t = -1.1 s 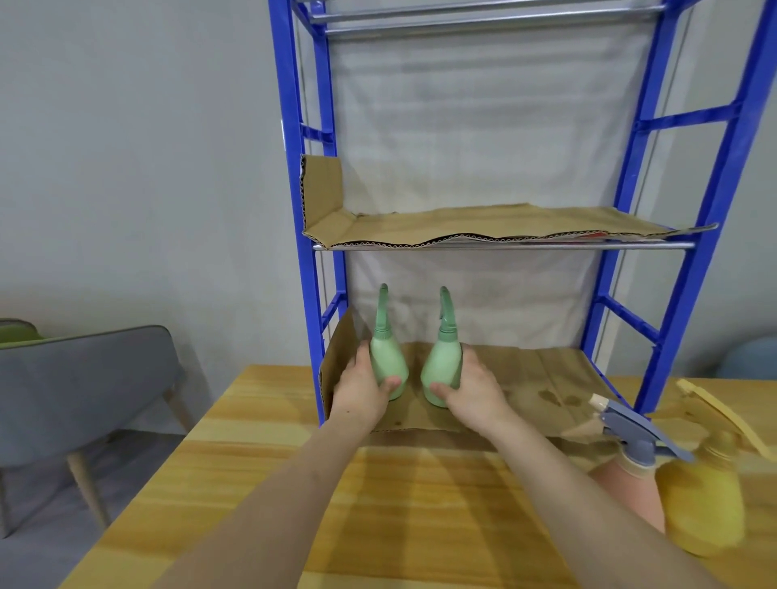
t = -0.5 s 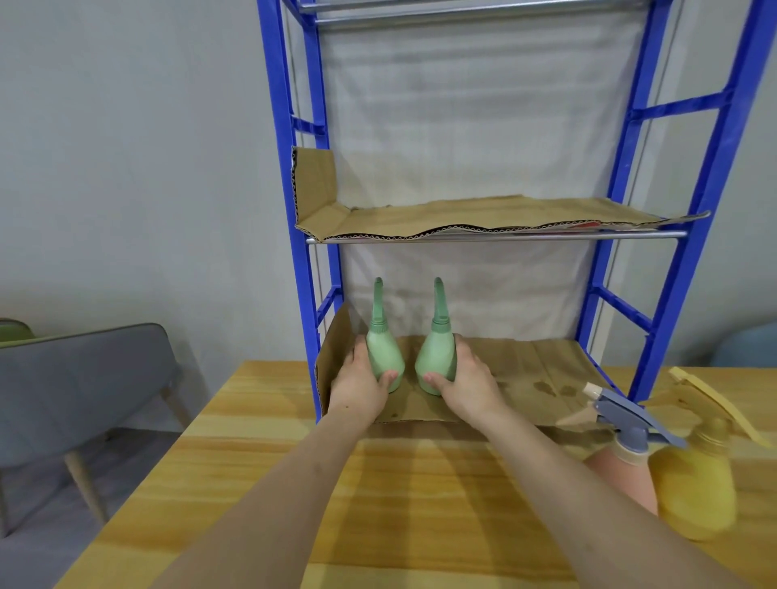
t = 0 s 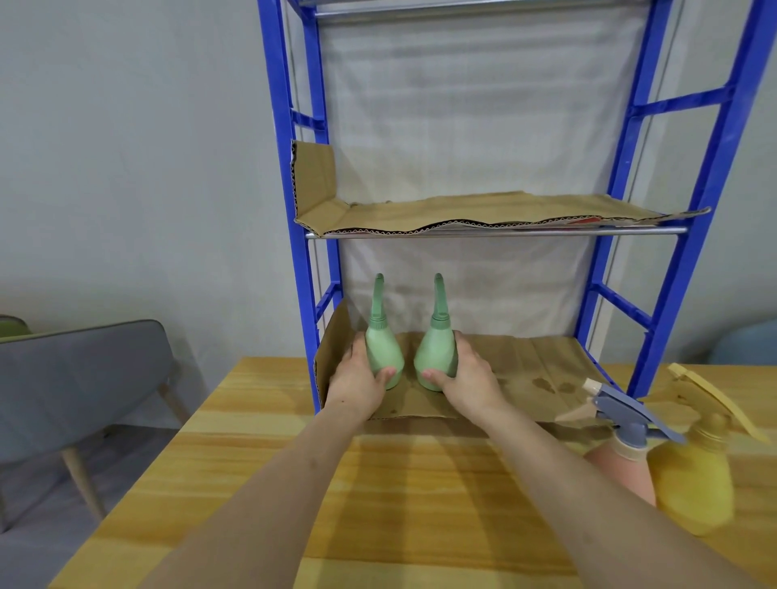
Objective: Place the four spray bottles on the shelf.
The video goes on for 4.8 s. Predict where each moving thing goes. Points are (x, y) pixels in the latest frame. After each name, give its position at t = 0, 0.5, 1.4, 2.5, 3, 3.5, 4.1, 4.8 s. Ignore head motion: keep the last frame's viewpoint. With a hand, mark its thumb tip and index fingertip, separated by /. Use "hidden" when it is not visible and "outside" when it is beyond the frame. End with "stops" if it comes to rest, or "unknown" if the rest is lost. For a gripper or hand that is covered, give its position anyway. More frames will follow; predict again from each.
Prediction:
pink spray bottle with blue nozzle: (623, 464) (623, 464) (623, 464) (623, 464) (558, 486) (511, 504) (515, 396) (503, 351)
yellow spray bottle: (696, 470) (696, 470) (696, 470) (696, 470) (648, 502) (597, 522) (605, 414) (573, 359)
left hand: (391, 367)/(363, 330) (390, 368)/(362, 332) (398, 409)/(382, 367) (660, 506)/(593, 453) (569, 518)/(529, 447) (543, 530)/(481, 456) (528, 399)/(498, 372) (507, 360)/(479, 323)
right hand: (424, 370)/(451, 332) (425, 370)/(449, 333) (456, 406)/(461, 379) (717, 491)/(720, 438) (645, 524)/(665, 463) (583, 550)/(608, 480) (591, 413)/(601, 392) (562, 359)/(578, 338)

